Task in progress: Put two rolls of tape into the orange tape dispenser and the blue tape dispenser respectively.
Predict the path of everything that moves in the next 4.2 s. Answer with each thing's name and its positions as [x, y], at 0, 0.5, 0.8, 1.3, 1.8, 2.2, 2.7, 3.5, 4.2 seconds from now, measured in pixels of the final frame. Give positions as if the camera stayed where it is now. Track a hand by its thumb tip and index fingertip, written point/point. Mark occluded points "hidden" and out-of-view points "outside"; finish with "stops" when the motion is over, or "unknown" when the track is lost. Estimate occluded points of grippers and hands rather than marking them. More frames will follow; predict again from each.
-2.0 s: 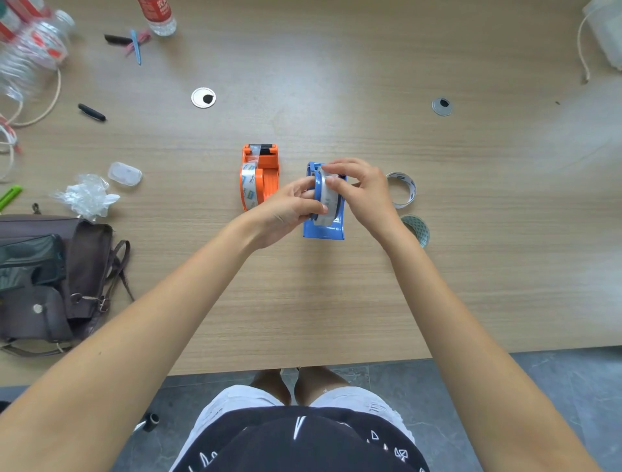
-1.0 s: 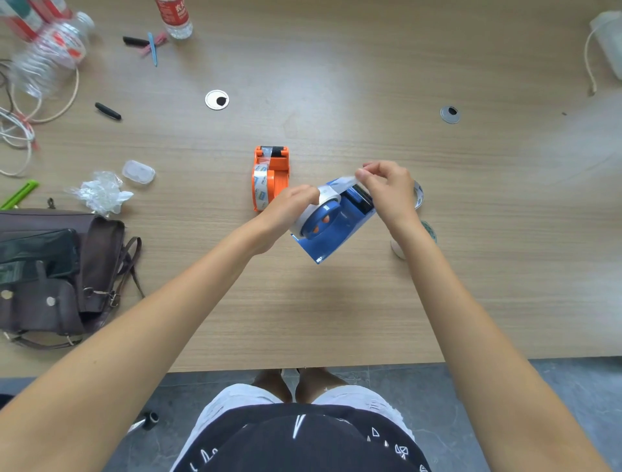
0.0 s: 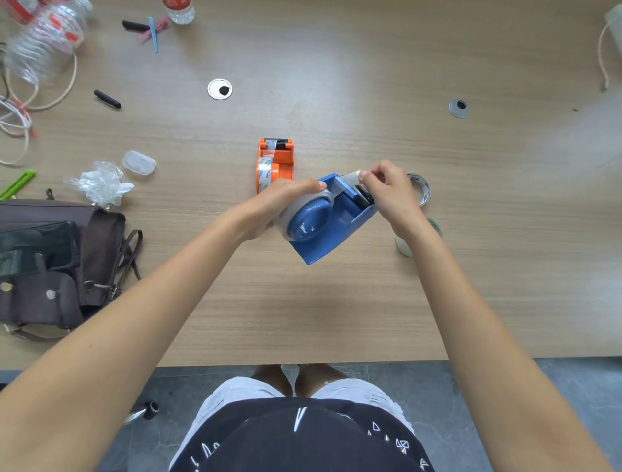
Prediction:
left hand: [328, 185]/[325, 202] [322, 189]/[321, 205] [324, 185]/[324, 202] [322, 189]/[320, 209] [323, 196]/[319, 216] [327, 211]/[327, 219] [319, 201]/[323, 207] [318, 200]/[326, 204] [323, 206]/[330, 211]
right hand: [360, 170]/[363, 181] [354, 174]/[358, 185] [364, 174]/[365, 184] [378, 182]/[376, 185] [382, 182]/[381, 182] [393, 166]/[389, 157] [368, 174]/[374, 177] [364, 194]/[364, 186] [364, 183]/[365, 168]

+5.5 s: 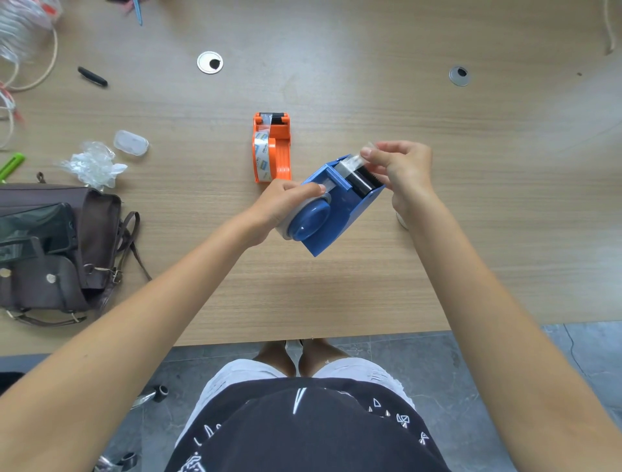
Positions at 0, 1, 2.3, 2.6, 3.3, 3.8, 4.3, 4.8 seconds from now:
blue tape dispenser with tape roll: [329, 204] [325, 198] [335, 184] [335, 174] [336, 145] [331, 129] [329, 140] [327, 145]
left hand: [323, 189]/[322, 207] [317, 187]/[310, 204] [327, 170]/[320, 187] [328, 159]/[320, 177] [325, 119]/[322, 132] [316, 98]/[316, 118] [297, 115]/[323, 123] [303, 119]/[321, 127]
right hand: [360, 154]/[373, 149] [362, 150]/[373, 151] [347, 163]/[343, 161] [348, 151]/[346, 147] [344, 127]/[342, 123] [349, 115]/[346, 116] [315, 123]/[321, 141] [323, 120]/[331, 137]

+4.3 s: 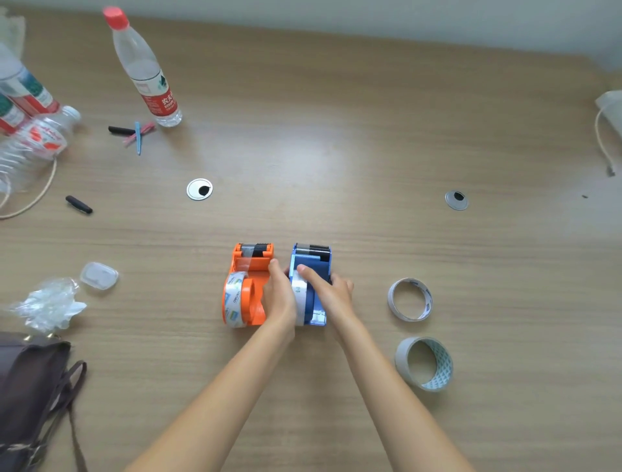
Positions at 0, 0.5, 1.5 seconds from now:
left hand: [275, 260]/[305, 267] [282, 262]/[304, 267] [289, 263]/[300, 276]
right hand: [295, 268]/[305, 277] [306, 259]/[318, 268] [315, 252]/[323, 267]

